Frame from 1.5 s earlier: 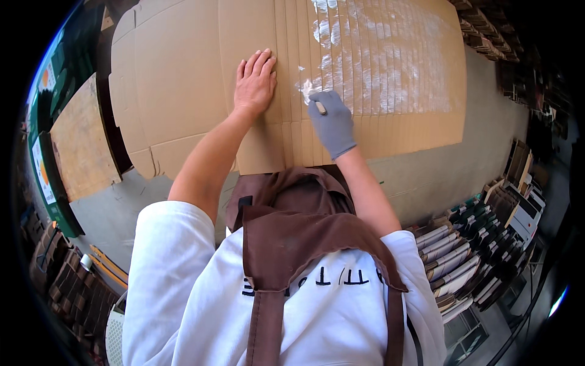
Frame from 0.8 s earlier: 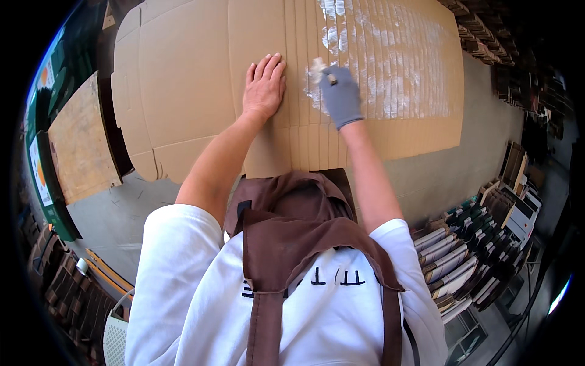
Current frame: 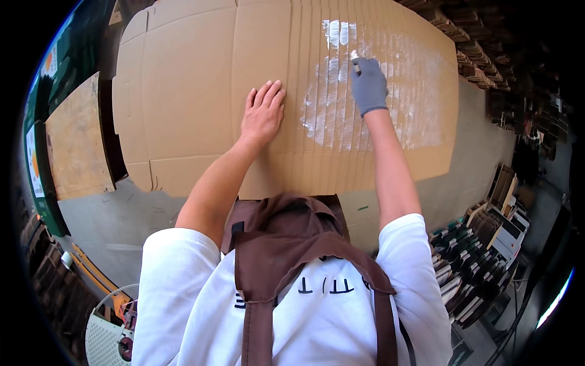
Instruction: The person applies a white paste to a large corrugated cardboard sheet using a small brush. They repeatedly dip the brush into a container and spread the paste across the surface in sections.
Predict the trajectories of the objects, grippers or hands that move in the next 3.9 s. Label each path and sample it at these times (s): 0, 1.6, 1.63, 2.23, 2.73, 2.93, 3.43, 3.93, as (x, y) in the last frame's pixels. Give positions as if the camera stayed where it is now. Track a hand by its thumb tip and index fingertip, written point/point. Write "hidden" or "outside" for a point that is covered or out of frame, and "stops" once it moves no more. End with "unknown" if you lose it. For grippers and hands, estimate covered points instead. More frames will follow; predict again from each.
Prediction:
small wooden-handled paste brush: (355, 61) (384, 80) (395, 78) (388, 85) (358, 109) (359, 107) (355, 124) (355, 121)
right hand: (347, 71)/(350, 65) (380, 82)/(381, 80) (385, 79)/(386, 76) (389, 90)/(389, 87) (361, 117)/(362, 112) (351, 117)/(352, 112) (354, 133)/(355, 128) (360, 137)/(358, 129)

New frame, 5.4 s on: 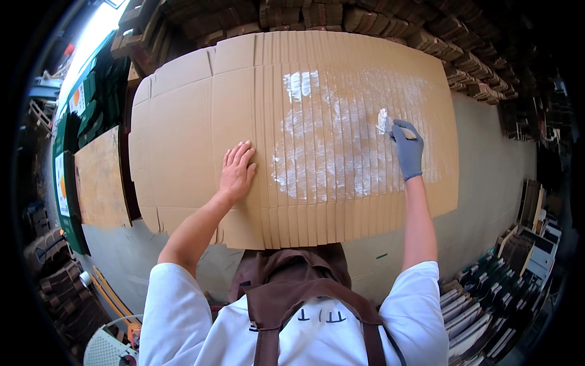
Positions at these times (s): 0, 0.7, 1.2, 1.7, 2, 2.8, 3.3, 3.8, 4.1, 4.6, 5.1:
small wooden-handled paste brush: (393, 127) (379, 137) (324, 85) (301, 79) (289, 71) (316, 74) (341, 72) (304, 83) (313, 84) (275, 97) (288, 73)
left hand: (253, 164)/(252, 149) (248, 145)/(255, 135) (241, 116)/(241, 102) stops
right hand: (397, 128)/(396, 123) (385, 138)/(386, 131) (328, 83)/(327, 82) (305, 74)/(308, 76) (293, 63)/(294, 67) (324, 64)/(328, 70) (348, 63)/(349, 68) (305, 76)/(310, 78) (310, 84)/(314, 84) (282, 91)/(286, 92) (290, 71)/(293, 74)

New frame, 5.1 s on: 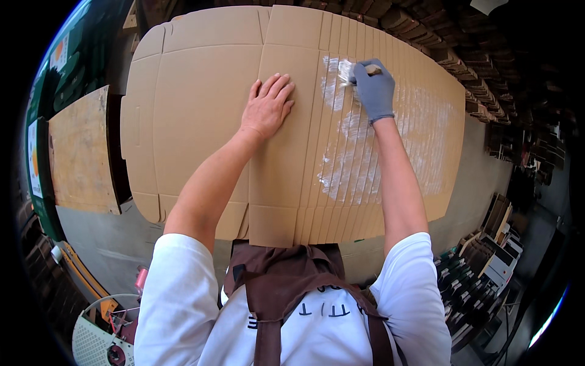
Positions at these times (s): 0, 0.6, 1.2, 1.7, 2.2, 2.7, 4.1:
small wooden-handled paste brush: (355, 70) (405, 94) (412, 188) (433, 208) (440, 208) (381, 210) (371, 89)
right hand: (359, 69)/(359, 72) (410, 94)/(409, 94) (424, 195)/(421, 185) (446, 219)/(442, 207) (451, 218)/(447, 205) (396, 222)/(395, 211) (361, 108)/(360, 93)

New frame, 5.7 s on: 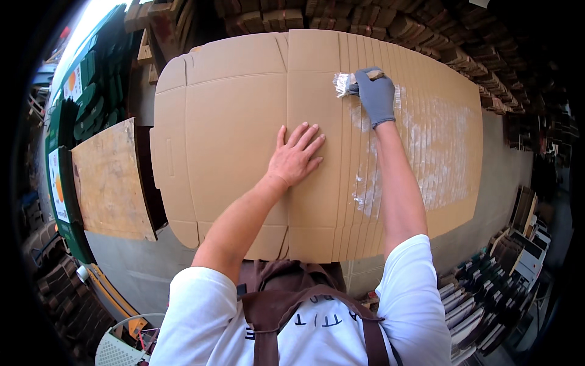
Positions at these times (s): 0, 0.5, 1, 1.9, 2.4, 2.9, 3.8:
small wooden-handled paste brush: (352, 81) (350, 94) (352, 114) (355, 133) (353, 146) (376, 140) (356, 149)
right hand: (360, 73)/(358, 78) (356, 87)/(355, 91) (354, 110)/(355, 111) (358, 137)/(359, 132) (355, 145)/(356, 141) (383, 143)/(380, 139) (362, 148)/(362, 144)

